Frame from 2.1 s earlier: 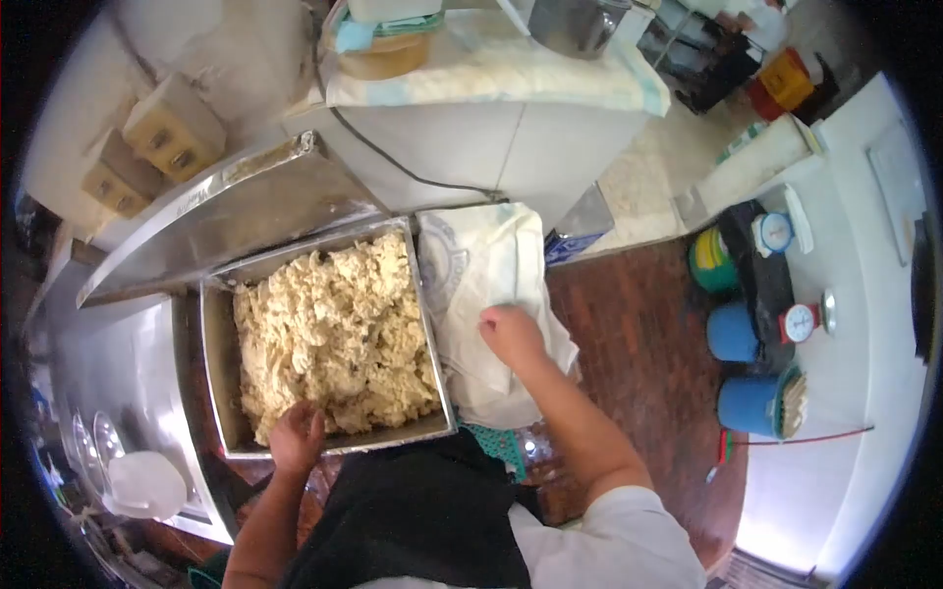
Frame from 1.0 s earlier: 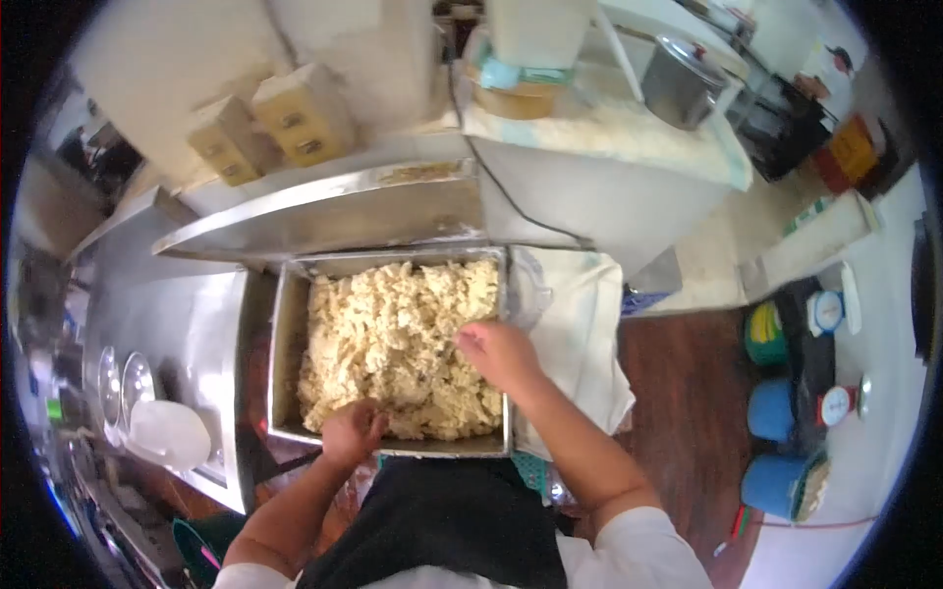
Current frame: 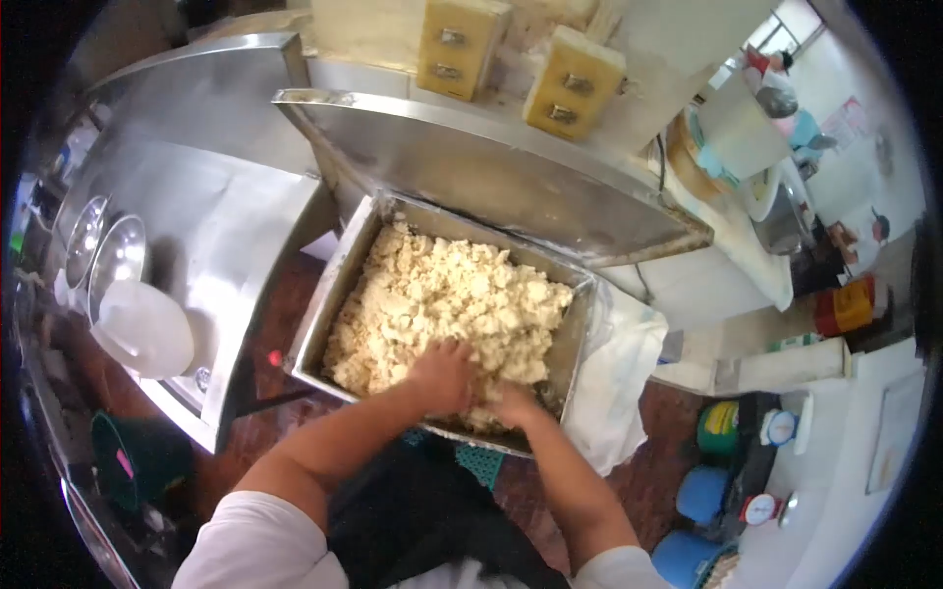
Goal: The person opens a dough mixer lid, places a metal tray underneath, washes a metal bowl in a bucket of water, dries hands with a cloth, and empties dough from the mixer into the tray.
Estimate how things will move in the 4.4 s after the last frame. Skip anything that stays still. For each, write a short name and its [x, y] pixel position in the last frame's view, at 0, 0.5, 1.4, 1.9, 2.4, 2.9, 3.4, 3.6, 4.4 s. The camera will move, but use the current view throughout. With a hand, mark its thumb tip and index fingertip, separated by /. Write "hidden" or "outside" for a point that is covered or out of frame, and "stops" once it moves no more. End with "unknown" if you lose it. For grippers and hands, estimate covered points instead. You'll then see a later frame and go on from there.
steel mixer lid with handle: [494, 180] [494, 180] [494, 180] [494, 180] [494, 180] [499, 185] [481, 251] [461, 296] [445, 325]
left hand: [474, 396]/[473, 362] [420, 393]/[414, 343] [403, 355]/[402, 327] [449, 352]/[423, 346] [433, 181]/[431, 187] [443, 100]/[430, 127] [416, 240]/[408, 274] [410, 360]/[403, 393] [399, 422]/[390, 435]
right hand: [482, 408]/[497, 385] [484, 331]/[497, 299] [495, 344]/[499, 329] [506, 380]/[507, 370] [514, 378]/[521, 365] [541, 377]/[540, 368] [658, 369]/[614, 368] [667, 368]/[625, 372] [558, 431]/[557, 458]

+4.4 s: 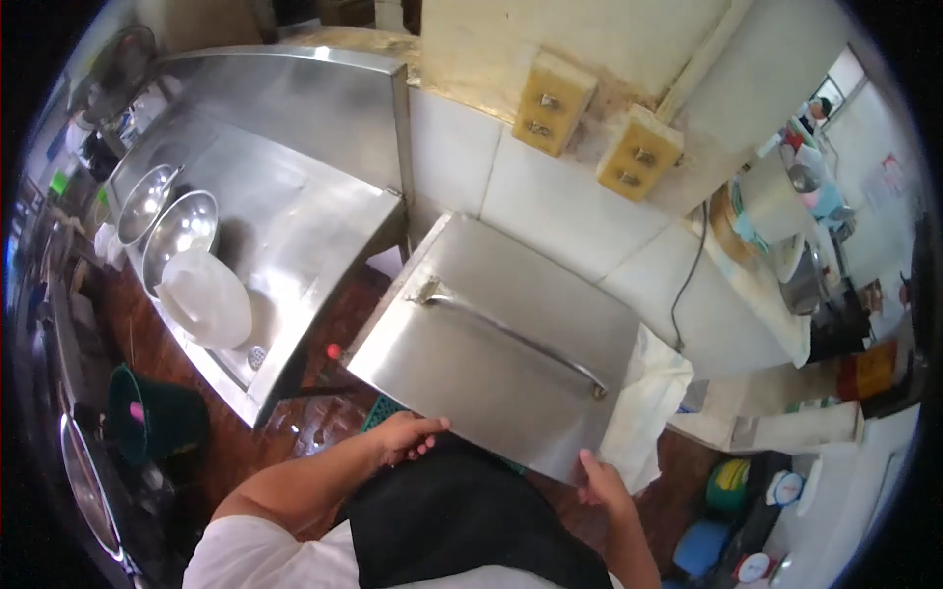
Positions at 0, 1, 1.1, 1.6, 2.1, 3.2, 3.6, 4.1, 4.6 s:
steel mixer lid with handle: [498, 346] [504, 381] stops
left hand: [450, 424]/[437, 435] [507, 487]/[512, 472] [533, 516]/[537, 501] outside [620, 586]/[615, 579] outside outside outside unknown
right hand: [585, 453]/[579, 480] [503, 567]/[510, 566] [471, 584]/[480, 578] outside outside outside outside outside outside

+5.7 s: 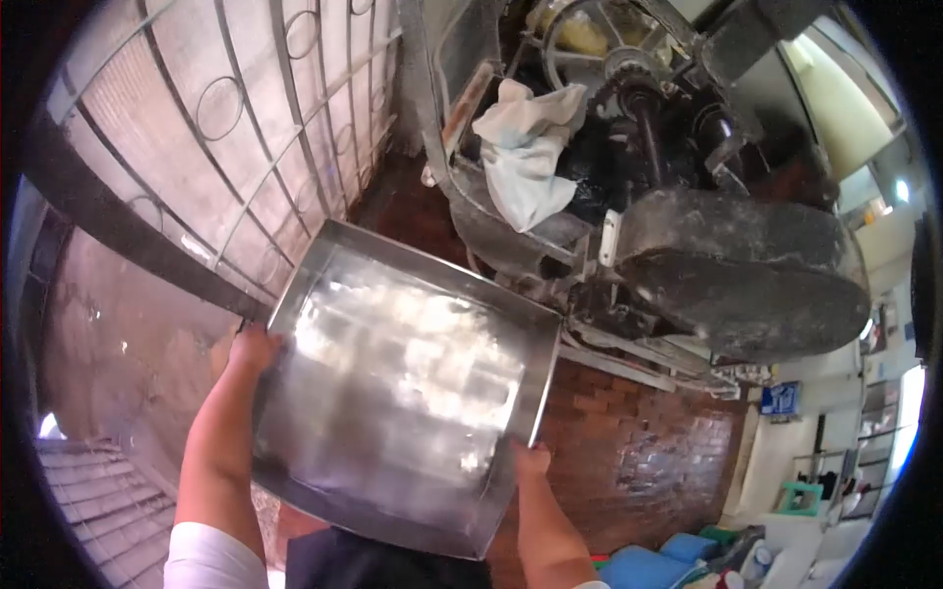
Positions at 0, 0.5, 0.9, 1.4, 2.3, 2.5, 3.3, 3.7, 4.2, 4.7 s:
large square metal tray: [405, 390] [434, 463] [605, 530] [759, 526] [829, 451] [836, 428] [844, 334] [834, 279] [826, 241] [813, 223]
left hand: [278, 338]/[260, 335] [280, 438]/[277, 423] [463, 484]/[454, 471] [747, 477]/[741, 466] [825, 402]/[822, 398] [821, 385]/[819, 381] [826, 318]/[823, 317] [812, 262]/[808, 262] [802, 213]/[799, 214] [784, 183]/[781, 182]
right hand: [517, 442]/[523, 449] [562, 503]/[568, 505] outside outside [816, 526]/[812, 531] [833, 494]/[830, 500] [853, 386]/[854, 383] [850, 329]/[851, 326] [843, 287]/[842, 287] [834, 268]/[833, 275]

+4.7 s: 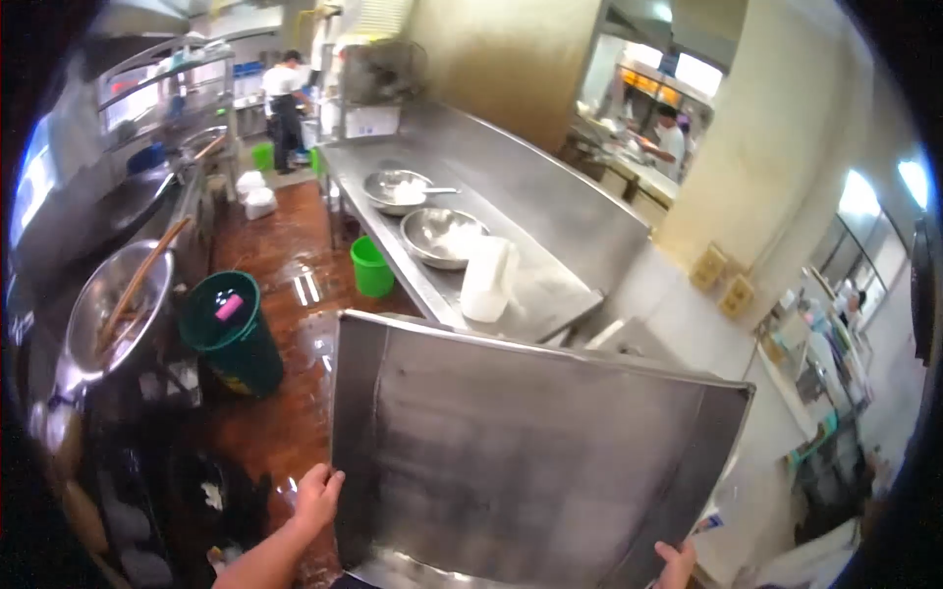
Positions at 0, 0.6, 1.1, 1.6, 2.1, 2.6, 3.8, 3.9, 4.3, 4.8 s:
large square metal tray: [523, 464] [526, 548] [467, 550] [464, 535] [472, 531] [478, 515] [478, 515] [478, 515] [478, 515] hidden
steel mixing bowl: [443, 237] [443, 237] [443, 237] hidden hidden hidden [444, 226] [448, 226] [390, 206] [229, 268]
left hand: [341, 476]/[332, 484] [389, 471]/[375, 473] [405, 466]/[398, 462] [419, 470]/[415, 466] [433, 471]/[426, 468] [373, 507]/[361, 490] [206, 434]/[203, 442] [210, 434]/[206, 443] [253, 384]/[252, 398] [222, 450]/[227, 462]
right hand: [661, 542]/[671, 528] outside outside outside [518, 579]/[517, 587] outside [453, 245]/[446, 254] [448, 256]/[447, 258] [404, 233]/[407, 234] [250, 267]/[252, 269]

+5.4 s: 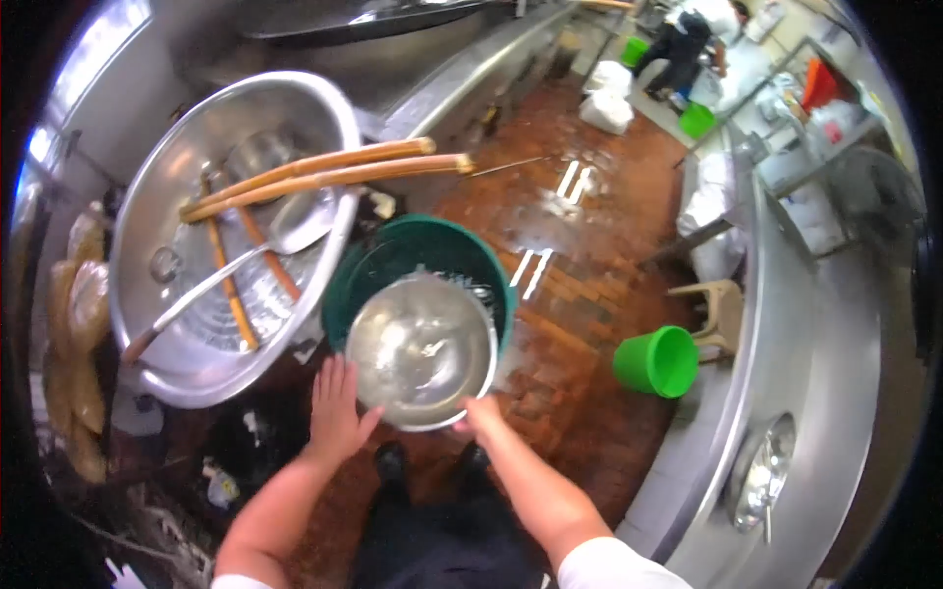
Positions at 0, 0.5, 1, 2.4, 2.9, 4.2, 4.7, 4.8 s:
steel mixing bowl: [421, 350] [475, 372] [545, 366] [575, 410] [574, 432] [427, 340] [425, 379] [435, 380]
left hand: [377, 410]/[349, 363] [498, 367]/[492, 322] [474, 361]/[469, 319] [503, 429]/[502, 411] [579, 443]/[588, 410] [410, 420]/[375, 387] [474, 395]/[471, 347] [473, 374]/[457, 332]
right hand: [461, 403]/[457, 396] [501, 437]/[493, 434] [568, 434]/[559, 428] [607, 454]/[599, 447] [597, 487]/[591, 481] [470, 383]/[473, 370] [477, 440]/[471, 440] [490, 436]/[483, 435]

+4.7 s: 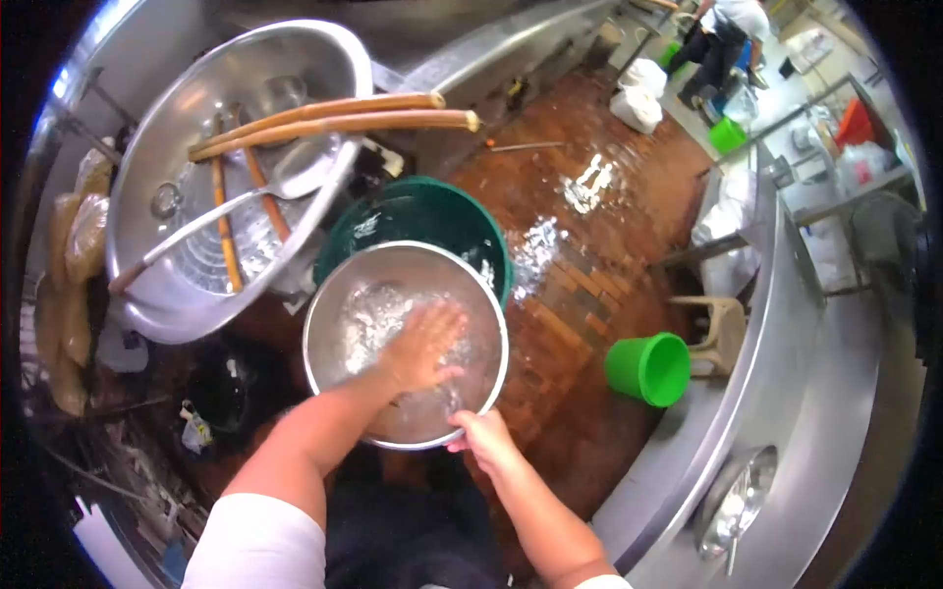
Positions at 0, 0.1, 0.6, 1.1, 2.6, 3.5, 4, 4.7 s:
steel mixing bowl: [405, 345] [416, 347] [444, 349] [543, 334] [583, 475] [694, 572] outside outside
steel mixing bowl: [737, 501] [737, 501] [737, 501] [737, 501] [778, 496] [744, 338] [641, 428] [558, 453]
metal whisk: [735, 527] [735, 527] [735, 527] [735, 527] [783, 515] [770, 388] [662, 456] [681, 515]
left hand: [455, 369]/[459, 319] [457, 347]/[447, 301] [512, 343]/[502, 286] [556, 406]/[564, 411] [758, 478]/[751, 474] [634, 295]/[621, 293] [534, 416]/[539, 400] [449, 444]/[460, 433]
right hand: [450, 417]/[445, 416] [464, 415]/[458, 413] [478, 425]/[471, 419] [527, 413]/[513, 409] [540, 513]/[523, 507] outside outside outside

